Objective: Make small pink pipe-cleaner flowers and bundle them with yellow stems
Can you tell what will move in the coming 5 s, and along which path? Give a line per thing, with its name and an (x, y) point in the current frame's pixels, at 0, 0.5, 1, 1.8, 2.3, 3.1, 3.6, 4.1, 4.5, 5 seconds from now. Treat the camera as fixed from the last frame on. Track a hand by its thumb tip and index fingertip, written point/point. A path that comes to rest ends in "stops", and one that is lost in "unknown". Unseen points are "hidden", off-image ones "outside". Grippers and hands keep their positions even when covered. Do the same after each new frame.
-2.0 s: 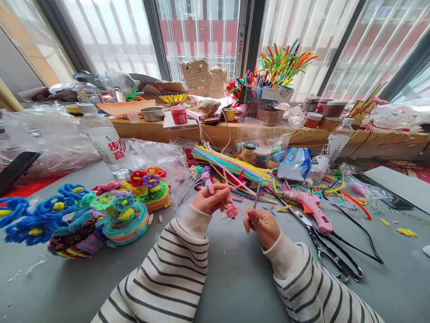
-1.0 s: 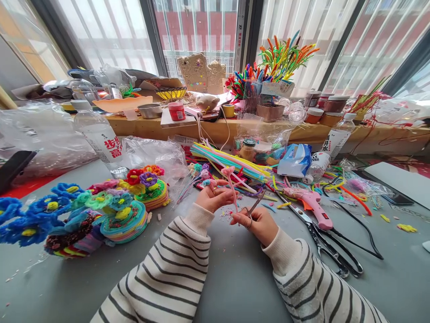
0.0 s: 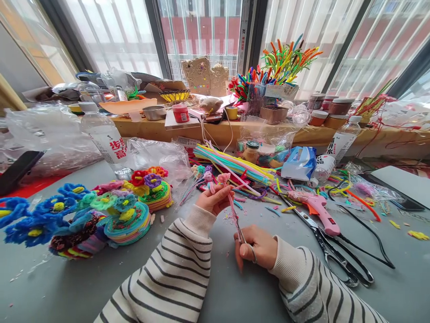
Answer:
small metal scissors: (241, 235) (241, 230) (242, 231) (243, 234) (247, 225) (258, 211) (249, 217) (244, 220) stops
pink pipe-cleaner flower: (229, 196) (229, 193) (228, 193) (232, 197) (229, 196) (240, 186) (243, 184) (249, 193) (248, 194) (245, 193)
short pink and blue pipe-cleaner pieces: (211, 188) (210, 188) (208, 187) (215, 189) (210, 187) (226, 195) (225, 194) (228, 195) stops
left hand: (231, 188)/(230, 187) (230, 188)/(230, 187) (225, 185)/(226, 186) (233, 192)/(234, 192) (227, 187)/(227, 187) (246, 206)/(244, 208) (242, 201)/(242, 205) (246, 206)/(242, 214) stops
right hand: (241, 249)/(240, 273) (238, 243)/(250, 268) (236, 241)/(254, 266) (240, 249)/(249, 266) (241, 234)/(248, 261) (241, 213)/(237, 224) (244, 223)/(226, 239) (245, 230)/(232, 254) (245, 226)/(239, 255) (239, 227)/(240, 250)

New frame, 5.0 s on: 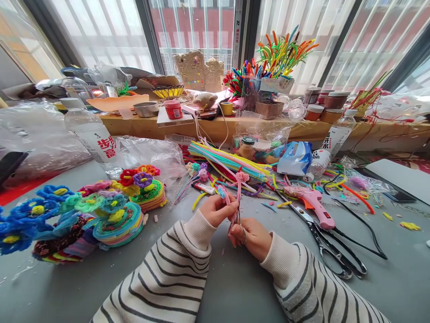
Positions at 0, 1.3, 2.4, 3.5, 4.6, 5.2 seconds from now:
right hand: (233, 225)/(235, 247) (244, 226)/(237, 256) (240, 226)/(245, 255) (245, 227)/(244, 256) (243, 226)/(239, 257) (237, 227)/(245, 255)

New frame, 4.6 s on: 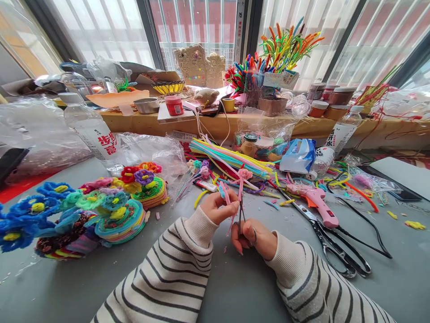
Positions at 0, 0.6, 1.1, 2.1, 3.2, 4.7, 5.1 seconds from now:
small metal scissors: (241, 214) (243, 217) (243, 214) (245, 214) (247, 215) (249, 211) (255, 212)
left hand: (240, 204)/(235, 209) (241, 207)/(234, 213) (240, 205)/(234, 212) (242, 209)/(235, 214) (247, 214)/(236, 219) (242, 199)/(238, 207) (244, 200)/(242, 202)
right hand: (247, 225)/(242, 255) (241, 226)/(248, 253) (250, 224)/(242, 255) (248, 225)/(247, 254) (249, 223)/(248, 253) (241, 216)/(240, 247) (235, 218)/(230, 232)

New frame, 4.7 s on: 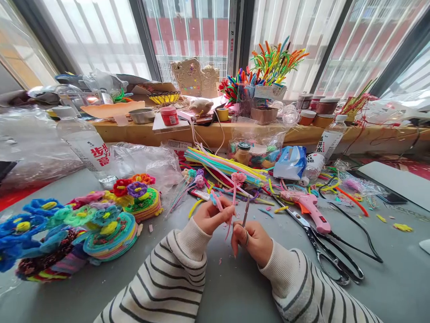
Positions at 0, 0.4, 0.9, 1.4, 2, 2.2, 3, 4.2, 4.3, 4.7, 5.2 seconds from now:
small metal scissors: (245, 221) (250, 222) (248, 225) (246, 223) (232, 247) stops
pink pipe-cleaner flower: (234, 193) (236, 192) (225, 199) (221, 202) (219, 201) (221, 201) (219, 201) (222, 200) (224, 201) stops
short pink and blue pipe-cleaner pieces: (216, 201) (218, 200) (207, 196) (202, 193) (202, 195) (205, 196) (202, 194) (206, 195) (208, 196) stops
left hand: (237, 209)/(234, 217) (239, 210)/(238, 212) (229, 202)/(227, 201) (222, 195)/(221, 193) (218, 193)/(218, 194) (222, 193)/(222, 194) (218, 190)/(218, 190) (222, 194)/(223, 194) (224, 197)/(225, 195) (229, 202)/(229, 200) (227, 200)/(228, 197)
right hand: (237, 227)/(236, 259) (230, 228)/(226, 243) (228, 231)/(222, 249) (244, 228)/(220, 257) (234, 270)/(227, 294) (234, 269)/(229, 299) (222, 259)/(240, 302) (233, 265)/(230, 303) (236, 270)/(228, 305) (232, 265)/(232, 303) (233, 263)/(229, 306)

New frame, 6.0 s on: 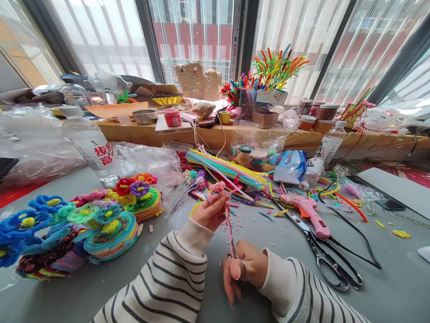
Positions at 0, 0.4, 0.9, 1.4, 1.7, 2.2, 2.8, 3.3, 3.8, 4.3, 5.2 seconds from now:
small metal scissors: (232, 247) (234, 241) (242, 231) (235, 230) (234, 229) (238, 221) (240, 220) (227, 234) (229, 235) (231, 232) (243, 217)
pink pipe-cleaner flower: (224, 203) (223, 202) (226, 209) (231, 217) (228, 216) (226, 208) (224, 205) (221, 203) (221, 203) (218, 202) (226, 188)
short pink and blue pipe-cleaner pieces: (208, 198) (207, 197) (214, 199) (219, 204) (218, 202) (212, 198) (207, 196) (208, 197) (205, 199) (202, 198) (211, 200)
left hand: (225, 199)/(225, 199) (223, 197)/(222, 196) (229, 202)/(230, 207) (234, 213)/(234, 221) (232, 209)/(231, 218) (228, 204)/(224, 209) (222, 197)/(222, 199) (222, 197)/(221, 201) (222, 196)/(220, 198) (220, 196)/(217, 198) (233, 206)/(231, 209)
right hand: (226, 266)/(233, 301) (222, 256)/(233, 288) (237, 239)/(233, 283) (229, 240)/(230, 266) (227, 243)/(230, 254) (227, 229)/(226, 237) (232, 226)/(225, 244) (234, 255)/(221, 267) (226, 246)/(231, 265) (223, 239)/(236, 261) (240, 221)/(229, 235)

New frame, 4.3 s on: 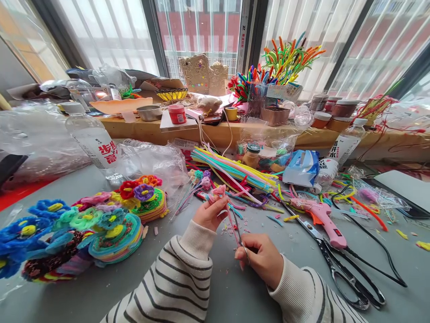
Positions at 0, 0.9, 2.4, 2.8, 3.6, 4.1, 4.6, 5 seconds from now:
small metal scissors: (240, 239) (253, 223) (245, 232) (246, 231) (248, 231) (251, 226) (248, 227) (249, 230)
pink pipe-cleaner flower: (226, 205) (235, 191) (242, 197) (242, 197) (241, 195) (246, 201) (249, 200) (245, 198)
short pink and blue pipe-cleaner pieces: (209, 200) (220, 204) (226, 206) (227, 206) (229, 208) (233, 210) (230, 211) (229, 210)
left hand: (229, 199)/(225, 201) (243, 211)/(241, 214) (245, 216)/(238, 221) (246, 217)/(238, 223) (248, 218)/(239, 223) (254, 225)/(244, 230) (250, 224)/(243, 232) (251, 222)/(242, 231)
right hand: (233, 248)/(245, 269) (251, 229)/(237, 241) (248, 241)/(247, 266) (246, 239)/(252, 264) (248, 238)/(253, 262) (252, 233)/(256, 256) (254, 245)/(247, 261) (246, 242)/(251, 260)

